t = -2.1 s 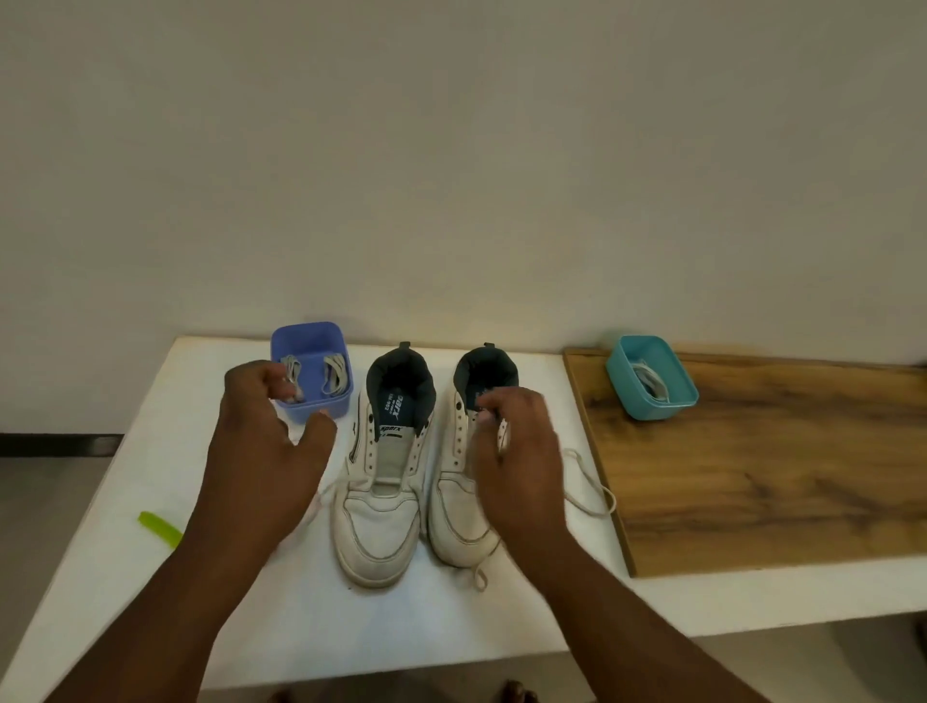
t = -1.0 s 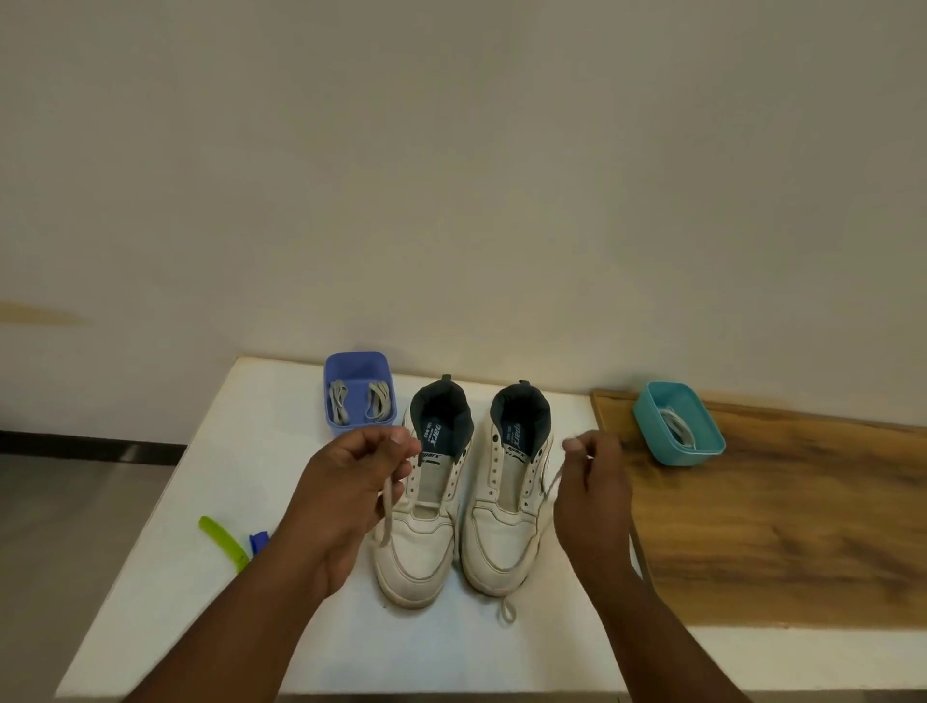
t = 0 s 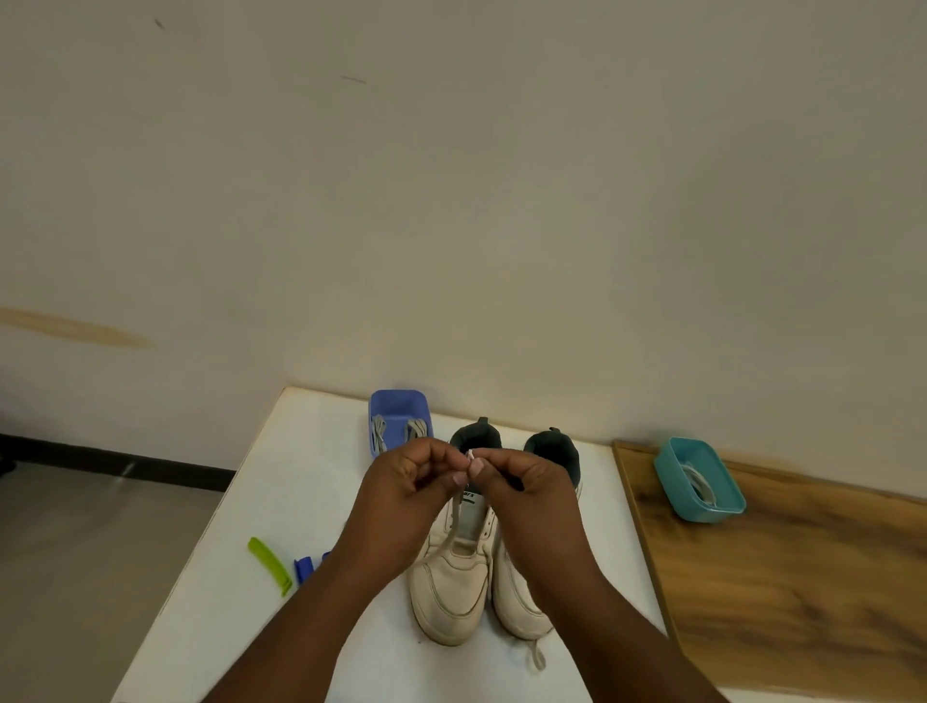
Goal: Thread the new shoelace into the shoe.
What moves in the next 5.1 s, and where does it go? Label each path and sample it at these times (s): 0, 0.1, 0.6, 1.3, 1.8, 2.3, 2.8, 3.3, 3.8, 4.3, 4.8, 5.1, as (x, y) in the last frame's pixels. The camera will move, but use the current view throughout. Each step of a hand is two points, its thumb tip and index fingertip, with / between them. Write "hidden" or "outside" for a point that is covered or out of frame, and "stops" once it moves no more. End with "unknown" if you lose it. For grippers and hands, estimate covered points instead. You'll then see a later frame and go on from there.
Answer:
long white shoelace: (453, 522) (448, 525) (483, 444) hidden hidden hidden hidden hidden hidden (518, 552) (538, 557) (520, 548)
right hand: (478, 463)/(464, 452) (473, 466)/(457, 456) (516, 411)/(493, 410) unknown

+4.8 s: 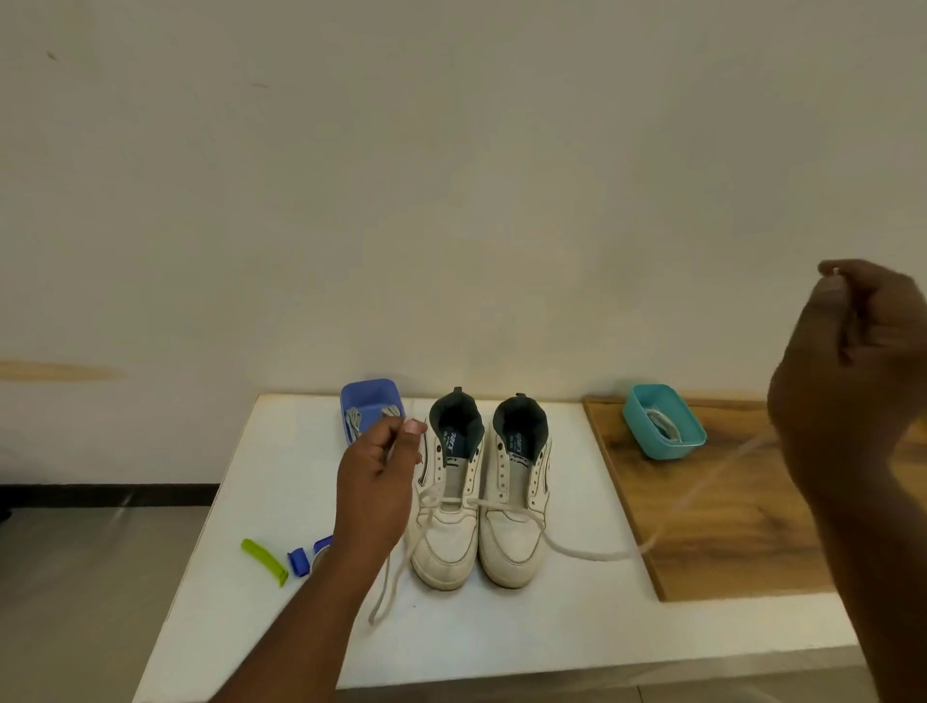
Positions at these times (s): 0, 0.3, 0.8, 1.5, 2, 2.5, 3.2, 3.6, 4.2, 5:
long white shoelace: (492, 506) (488, 505) (458, 496) (466, 493) (483, 488) (478, 491) (516, 475) (514, 497) (518, 511) (531, 480)
left hand: (408, 423)/(424, 433) (429, 458)/(445, 455) (450, 466)/(449, 460) (459, 492)/(460, 485) (463, 493)/(463, 469) (465, 496)/(455, 459) (465, 496)/(448, 455) (467, 498)/(463, 459) (497, 517)/(489, 506) (537, 488)/(516, 507)
right hand: (865, 281)/(831, 276) (552, 492)/(545, 493) (454, 489)/(470, 493) (470, 490)/(475, 500) (528, 459)/(517, 465) (491, 492)/(487, 476) (695, 400)/(690, 398) (576, 431)/(574, 405) (531, 524)/(530, 505) (571, 452)/(561, 444)

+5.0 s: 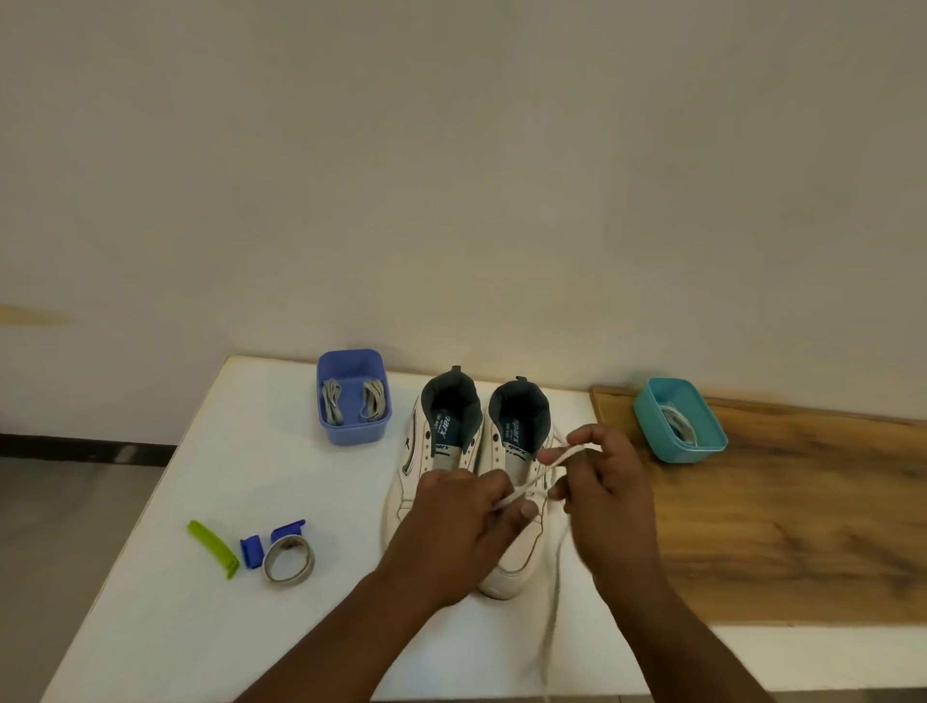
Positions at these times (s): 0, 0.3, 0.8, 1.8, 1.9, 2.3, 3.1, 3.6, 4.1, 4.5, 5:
long white shoelace: (529, 486) (540, 531) (486, 539) (476, 549) (476, 541) (449, 498) (429, 501) (427, 500) (428, 503) stops
left hand: (535, 498)/(508, 516) (506, 474)/(547, 526) (479, 455)/(495, 482) (412, 447)/(400, 468) (428, 452)/(401, 476) (421, 461)/(410, 485) (424, 469)/(422, 493) (413, 471)/(416, 491) (419, 473)/(417, 496) (414, 483)/(424, 492) (433, 513)/(423, 492)
right hand: (579, 455)/(568, 445) (568, 447)/(557, 459) (502, 457)/(470, 498) (488, 461)/(474, 458) (473, 461)/(462, 462) (457, 479)/(445, 470) (441, 486)/(436, 497) (441, 491)/(433, 501) (447, 485)/(445, 503) (447, 491)/(440, 504) (451, 492)/(438, 500)

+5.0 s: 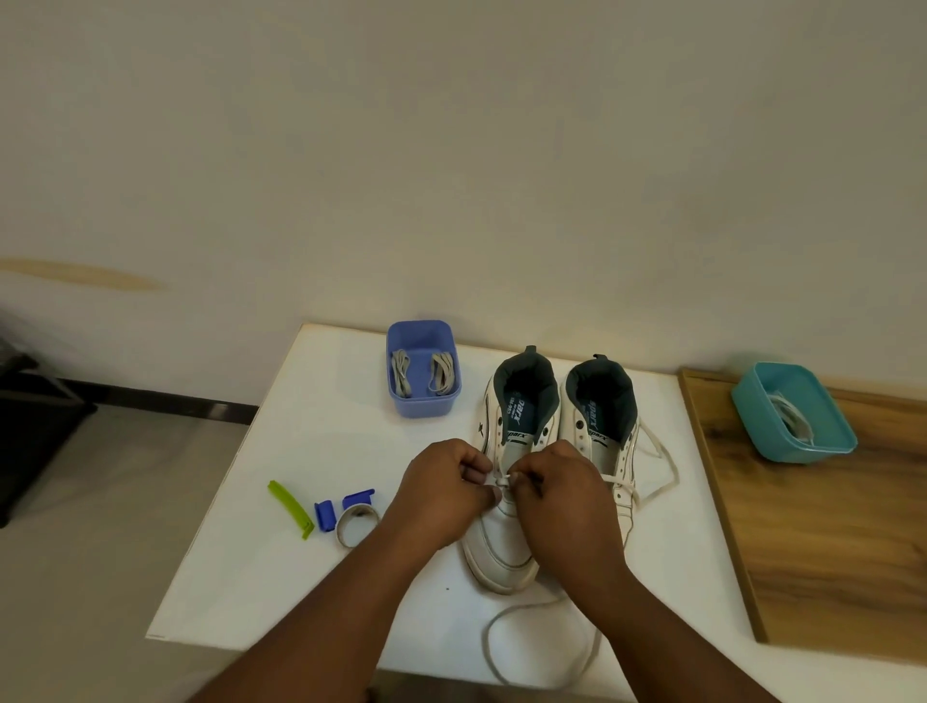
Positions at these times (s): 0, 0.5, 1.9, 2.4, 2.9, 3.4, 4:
long white shoelace: (501, 486) (504, 480) (494, 470) (472, 450) (485, 449) (501, 475) (483, 455)
left hand: (501, 493)/(491, 470) (497, 470)/(498, 464) (474, 422)/(468, 420) (385, 372)/(385, 372) (446, 402)/(444, 404) (500, 457)/(486, 461) (428, 404)/(442, 414)
right hand: (521, 473)/(507, 480) (519, 471)/(508, 478) (482, 497)/(514, 471) (481, 497)/(514, 470) (479, 500)/(513, 471) (508, 476)/(514, 476) (489, 485)/(518, 468)

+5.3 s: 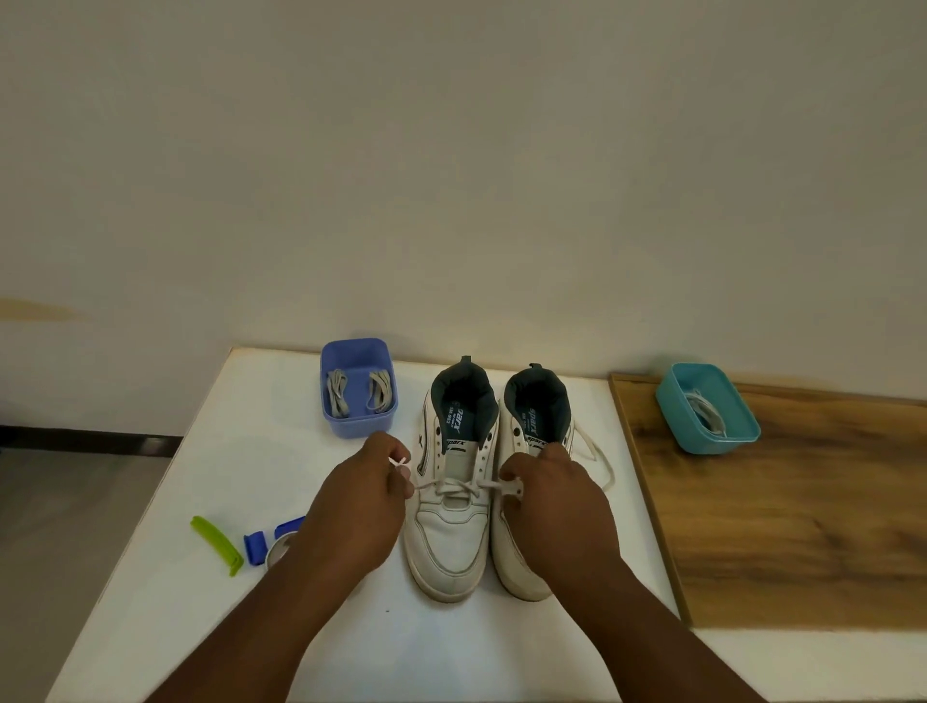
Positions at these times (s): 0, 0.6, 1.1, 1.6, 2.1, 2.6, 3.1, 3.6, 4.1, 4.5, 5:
long white shoelace: (453, 487) (460, 458) (500, 500) (463, 486) (454, 510) (459, 493) (446, 495) (440, 492) (433, 481) (436, 495) (441, 498)
left hand: (400, 465)/(403, 454) (430, 411)/(477, 444) (478, 512)/(494, 517) (460, 428)/(485, 452) (452, 473)/(468, 506) (448, 495)/(454, 481) (428, 471)/(440, 459) (437, 469)/(438, 465) (395, 444)/(403, 455) (407, 442)/(417, 428) (410, 443)/(416, 440)
right hand: (504, 484)/(501, 468) (422, 539)/(402, 535) (532, 412)/(492, 413) (474, 466)/(472, 507) (458, 469)/(442, 443) (480, 453)/(465, 451) (460, 477)/(452, 472) (445, 472)/(436, 463) (437, 486)/(451, 442) (414, 521)/(454, 432) (458, 517)/(474, 475)

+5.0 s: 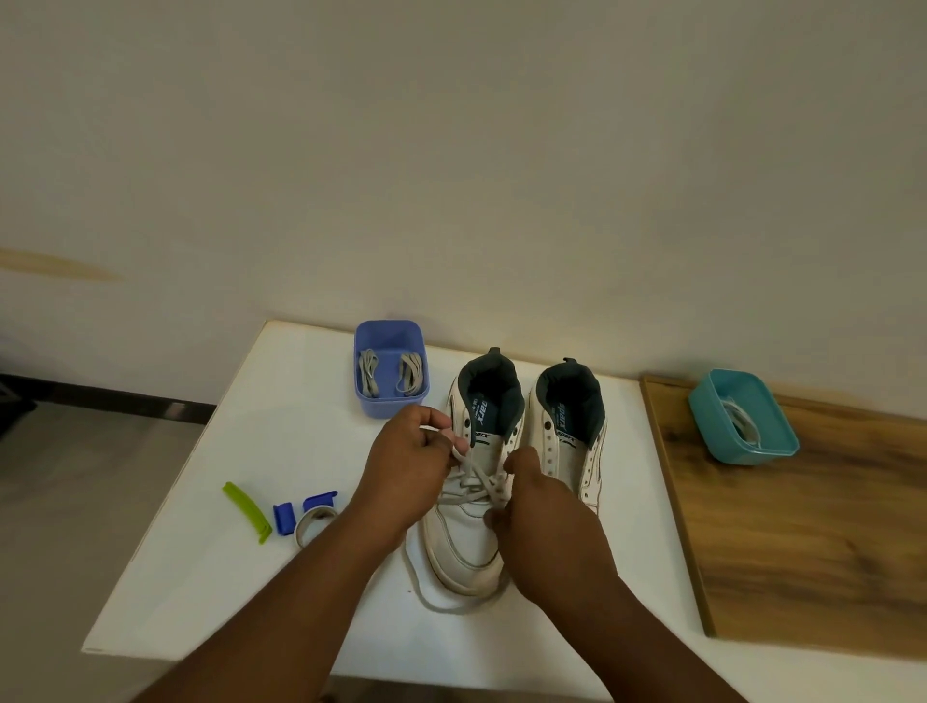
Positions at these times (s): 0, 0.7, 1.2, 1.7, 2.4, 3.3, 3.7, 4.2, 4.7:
long white shoelace: (471, 486) (463, 485) (479, 493) (474, 491) (467, 473) (473, 477) (460, 464) (466, 468) (453, 485)
left hand: (443, 429)/(450, 426) (435, 421)/(443, 411) (459, 456)/(456, 445) (460, 448)/(460, 427) (455, 452)/(445, 437) (461, 450)/(444, 438) (430, 434)/(422, 419) (450, 474)/(427, 460) (461, 412)/(476, 402)
right hand: (486, 505)/(505, 465) (503, 467)/(491, 443) (494, 469)/(496, 440) (494, 472)/(496, 443) (498, 472)/(497, 444) (481, 471)/(492, 446) (481, 475)/(499, 448) (477, 478)/(496, 443) (479, 447)/(458, 479)

